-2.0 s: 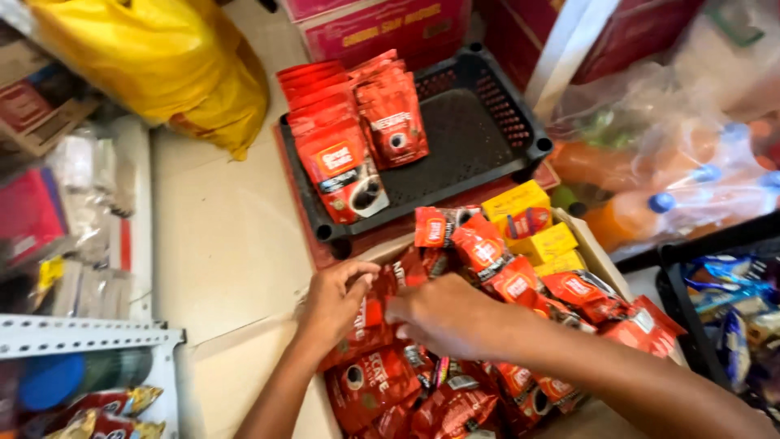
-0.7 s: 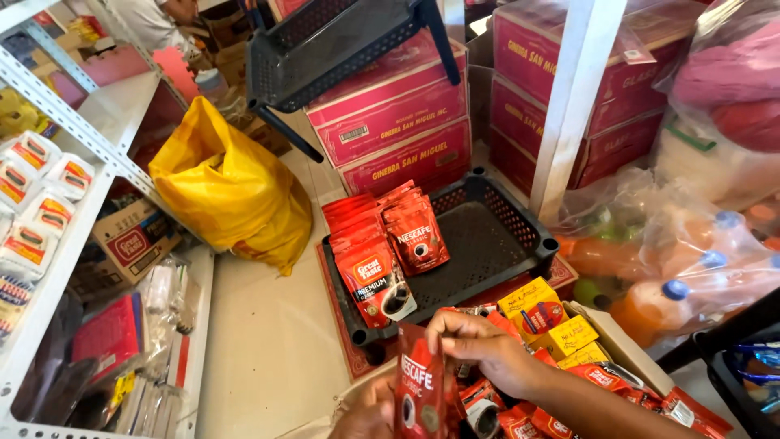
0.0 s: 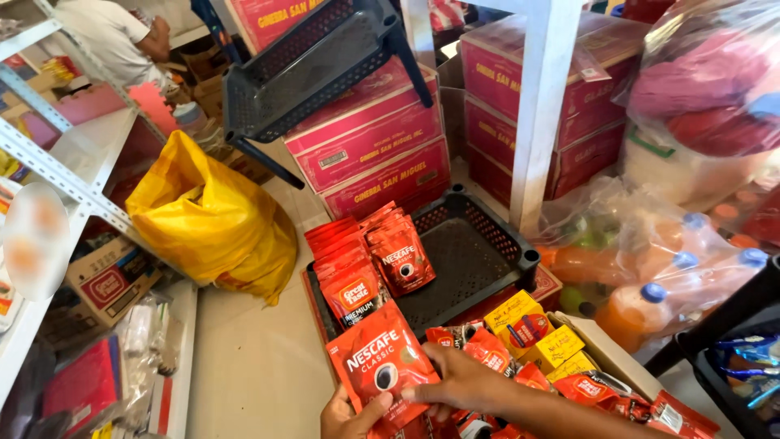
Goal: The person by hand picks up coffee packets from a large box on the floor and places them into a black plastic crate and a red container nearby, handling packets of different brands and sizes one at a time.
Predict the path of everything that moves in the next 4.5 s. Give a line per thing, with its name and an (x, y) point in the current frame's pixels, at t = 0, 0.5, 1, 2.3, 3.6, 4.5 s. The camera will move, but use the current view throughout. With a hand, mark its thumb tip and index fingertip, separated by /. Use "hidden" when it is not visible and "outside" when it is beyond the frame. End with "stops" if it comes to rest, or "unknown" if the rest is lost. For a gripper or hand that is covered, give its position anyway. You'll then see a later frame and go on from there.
red Nescafe Classic coffee pouch: (383, 366) (380, 366) (386, 370) (385, 364) (402, 253) (408, 268)
left hand: (386, 395)/(375, 363) (395, 404)/(384, 371) (403, 416)/(395, 378) (377, 393)/(379, 374) (379, 269)/(378, 276) (412, 298)/(421, 288)
right hand: (406, 391)/(405, 369) (407, 398)/(401, 373) (411, 407)/(403, 388) (412, 369)/(411, 374) (426, 245)/(430, 245) (430, 261)/(432, 264)

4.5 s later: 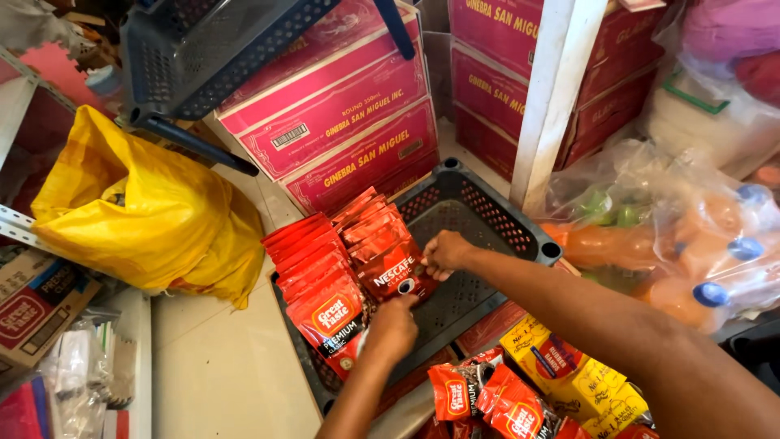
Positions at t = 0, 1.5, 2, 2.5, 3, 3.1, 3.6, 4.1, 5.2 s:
red Nescafe Classic coffee pouch: (397, 277) (413, 289) (402, 370) stops
red Nescafe Classic coffee pouch: hidden hidden outside outside outside outside outside (363, 394) outside
left hand: (404, 314)/(414, 298) (417, 322)/(425, 309) (384, 394)/(392, 375) outside outside outside outside outside outside
right hand: (421, 260)/(425, 263) (416, 275)/(411, 260) (388, 409)/(362, 363) outside/(433, 423) outside/(428, 410) outside/(429, 407) (421, 421)/(406, 344) outside/(402, 400) outside/(402, 434)

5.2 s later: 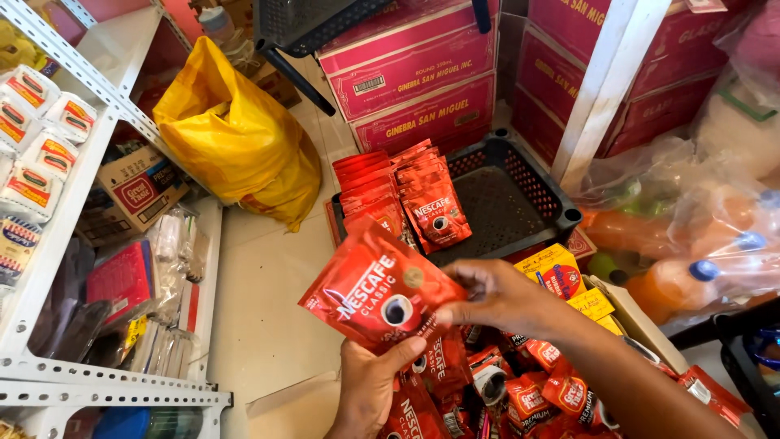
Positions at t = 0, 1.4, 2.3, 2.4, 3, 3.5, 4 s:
red Nescafe Classic coffee pouch: (383, 293) (412, 301) (423, 198) (425, 204) (435, 223) (434, 229) (433, 231)
left hand: (419, 339)/(406, 308) (377, 309)/(395, 307) (393, 214)/(387, 220) (397, 217)/(392, 222) (412, 233)/(415, 244) (411, 237)/(412, 239) (435, 260)/(446, 248)
right hand: (442, 316)/(428, 284) (447, 289)/(455, 306) (454, 195)/(461, 198) (454, 199)/(461, 204) (457, 223)/(460, 223) (455, 229)/(460, 230) (455, 231)/(459, 233)

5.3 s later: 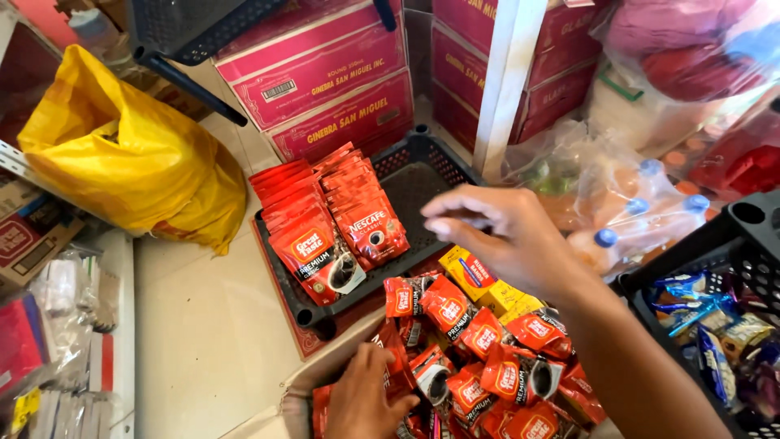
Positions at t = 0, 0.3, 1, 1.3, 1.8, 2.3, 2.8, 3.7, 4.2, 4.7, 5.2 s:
red Nescafe Classic coffee pouch: (390, 360) (395, 360) (383, 348) (376, 344) (345, 334) (340, 310) (334, 316) (384, 306) (376, 298) (358, 300) (358, 222)
left hand: (413, 403)/(391, 357) (407, 403)/(391, 357) (387, 388)/(381, 370) (363, 365)/(355, 371) (333, 356)/(336, 344) (340, 372)/(305, 362) (356, 365)/(329, 332) unknown
right hand: (438, 227)/(428, 214) (461, 216)/(453, 208) (427, 240)/(423, 229) (396, 298)/(392, 291) (364, 420)/(375, 320) (370, 347)/(377, 324) (375, 370)/(356, 330) (366, 364)/(370, 333) (361, 351)/(375, 333) (378, 297)/(376, 300) (383, 223)/(385, 218)

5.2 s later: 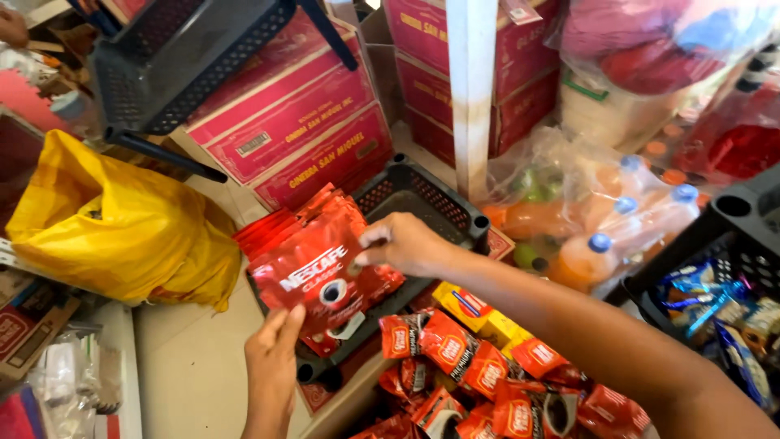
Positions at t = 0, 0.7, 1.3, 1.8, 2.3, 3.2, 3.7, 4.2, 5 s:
red Nescafe Classic coffee pouch: (324, 278) (358, 265) (363, 275) stops
red Nescafe Classic coffee pouch: outside outside outside outside outside outside (331, 404) (310, 400) (307, 378)
left hand: (298, 313)/(305, 319) (353, 289)/(356, 302) (358, 299)/(356, 315) (358, 303)/(353, 321) (354, 358)/(353, 361) outside (324, 389)/(323, 369) (296, 388)/(295, 372) (341, 399)/(331, 379)
right hand: (362, 263)/(364, 257) (394, 254)/(399, 254) (400, 265)/(402, 269) (399, 249)/(398, 245) (362, 271)/(357, 257) (372, 366)/(365, 346) (366, 340)/(354, 310) (368, 407)/(350, 378) (366, 360)/(365, 357)

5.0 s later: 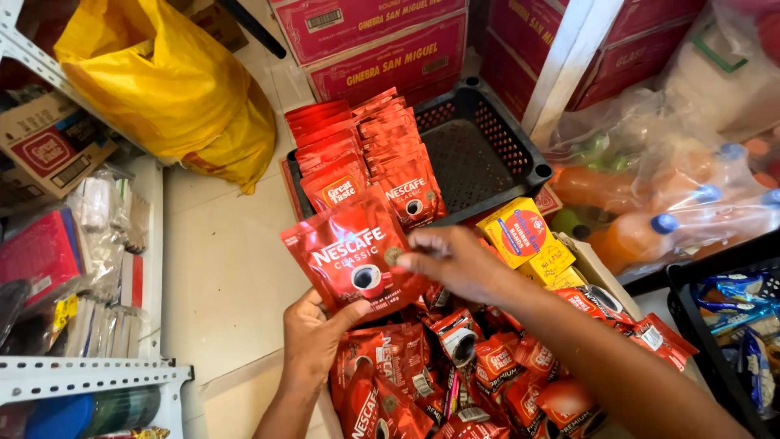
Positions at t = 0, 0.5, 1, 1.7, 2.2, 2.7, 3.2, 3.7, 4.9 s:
red Nescafe Classic coffee pouch: (357, 261) (384, 179) (399, 194) (404, 191) (392, 190) stops
left hand: (365, 302)/(357, 282) (356, 205)/(356, 205) (382, 217)/(379, 223) (393, 225)/(390, 231) (388, 227)/(383, 234) (359, 284)/(355, 287) (353, 360)/(363, 336) (351, 369)/(359, 331) unknown
right hand: (399, 271)/(396, 269) (420, 181)/(430, 184) (431, 195)/(436, 194) (438, 199)/(439, 203) (447, 184)/(455, 176) (403, 209)/(406, 199) (217, 292)/(213, 285) (325, 316)/(324, 307) (394, 339)/(383, 329)

